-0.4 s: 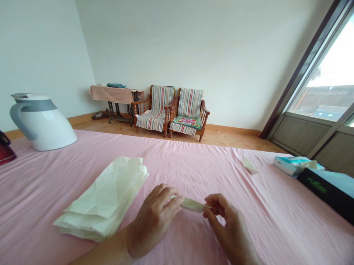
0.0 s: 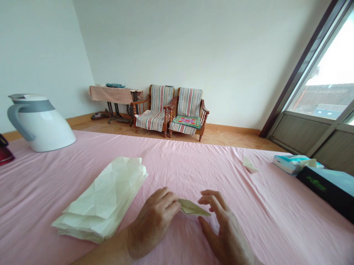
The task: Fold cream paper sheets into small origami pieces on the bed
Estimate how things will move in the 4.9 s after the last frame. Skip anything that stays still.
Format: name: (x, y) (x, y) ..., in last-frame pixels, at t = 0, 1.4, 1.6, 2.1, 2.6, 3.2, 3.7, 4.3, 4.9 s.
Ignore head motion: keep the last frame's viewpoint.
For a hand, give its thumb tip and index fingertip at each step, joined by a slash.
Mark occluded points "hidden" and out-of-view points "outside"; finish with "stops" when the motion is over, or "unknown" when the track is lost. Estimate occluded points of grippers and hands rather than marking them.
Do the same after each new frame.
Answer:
cream origami paper boat: (191, 208) (194, 223) (194, 223) (192, 227) (191, 225) stops
left hand: (181, 207)/(180, 216) (190, 228)/(186, 235) (187, 223)/(189, 227) (185, 220)/(194, 224) (188, 221)/(191, 230) (186, 221)/(184, 231) (187, 222)/(186, 228) (185, 221)/(186, 228) (183, 220)/(185, 227)
right hand: (208, 217)/(199, 206) (205, 215)/(201, 217) (207, 217)/(195, 225) (202, 223)/(192, 231) (199, 225)/(190, 230) (200, 224)/(192, 231) (199, 219)/(192, 227) (201, 223)/(191, 226) (206, 225)/(193, 227)

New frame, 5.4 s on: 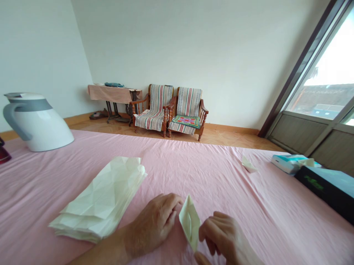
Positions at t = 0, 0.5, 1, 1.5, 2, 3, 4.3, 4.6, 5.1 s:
cream origami paper boat: (190, 222) (189, 217) (218, 180) (243, 162) (240, 160) (257, 161) hidden (260, 164) (242, 161)
left hand: (175, 211)/(182, 213) (171, 204)/(179, 200) (169, 205)/(178, 200) (168, 204)/(179, 201) (166, 205)/(179, 202) (168, 204)/(180, 204) stops
right hand: (195, 249)/(203, 249) (202, 240)/(200, 252) (229, 191)/(226, 196) (245, 168)/(247, 167) (243, 165)/(246, 163) (266, 167)/(264, 168) unknown

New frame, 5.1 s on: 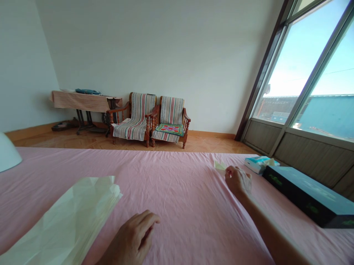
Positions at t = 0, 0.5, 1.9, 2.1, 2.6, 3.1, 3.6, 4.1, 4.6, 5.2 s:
creased cream paper sheet: hidden hidden hidden hidden (71, 233) (70, 234) (66, 234) (64, 232) stops
left hand: (149, 229)/(160, 229) (149, 230)/(160, 230) outside outside (67, 249)/(80, 219) outside/(81, 221) (93, 217)/(86, 213) (88, 213)/(77, 222) (90, 211)/(84, 214) (84, 212)/(85, 215)

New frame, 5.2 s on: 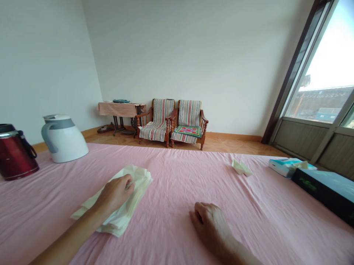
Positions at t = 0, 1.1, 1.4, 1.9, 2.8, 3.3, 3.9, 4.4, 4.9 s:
creased cream paper sheet: (120, 196) (178, 210) (188, 209) (191, 221) (192, 214) (192, 205) (191, 210) stops
left hand: (131, 185)/(131, 187) (171, 189)/(179, 191) (167, 207)/(181, 196) (177, 215)/(184, 215) (174, 220)/(177, 231) (178, 212)/(171, 221) (173, 217)/(179, 200) (177, 216)/(184, 213) (184, 225)/(191, 211)
right hand: (195, 211)/(198, 221) (206, 202)/(200, 206) (208, 200)/(204, 203) (209, 219)/(200, 210) (207, 233)/(207, 233) (205, 209)/(210, 223) (209, 213)/(214, 223) stops

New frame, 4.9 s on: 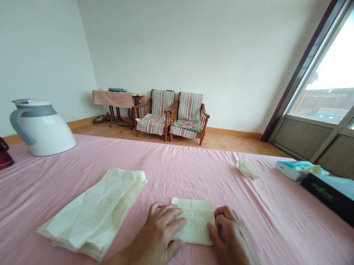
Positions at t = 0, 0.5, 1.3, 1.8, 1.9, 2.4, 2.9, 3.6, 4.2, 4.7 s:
creased cream paper sheet: (192, 221) (192, 221) (192, 220) (192, 219) (192, 219) (192, 221) (193, 222) (192, 220) (193, 221) (194, 234)
left hand: (183, 243)/(191, 225) (178, 246)/(188, 228) (179, 243)/(191, 226) (184, 242)/(194, 226) (185, 237)/(193, 226) (177, 239)/(191, 225) (171, 240)/(188, 229) (175, 237)/(187, 236) (180, 239)/(186, 240) (184, 251)/(182, 257)
right hand: (212, 223)/(217, 237) (212, 222)/(216, 235) (213, 223)/(214, 229) (196, 256)/(192, 233) (193, 262)/(188, 235) (202, 263)/(194, 243) unknown

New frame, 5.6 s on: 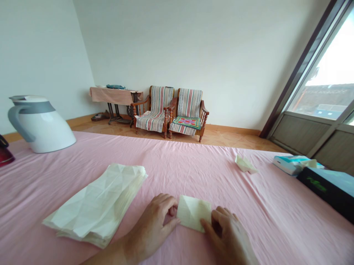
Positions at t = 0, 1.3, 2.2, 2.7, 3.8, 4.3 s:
left hand: (175, 220)/(178, 216) (180, 216)/(189, 218) (177, 219)/(188, 211) (177, 220)/(188, 213) (176, 221)/(187, 203) (183, 211)/(184, 203)
right hand: (204, 218)/(212, 234) (207, 217)/(214, 232) (183, 261)/(180, 225) (192, 254)/(194, 232) (204, 233)/(195, 226) (204, 233)/(195, 225)

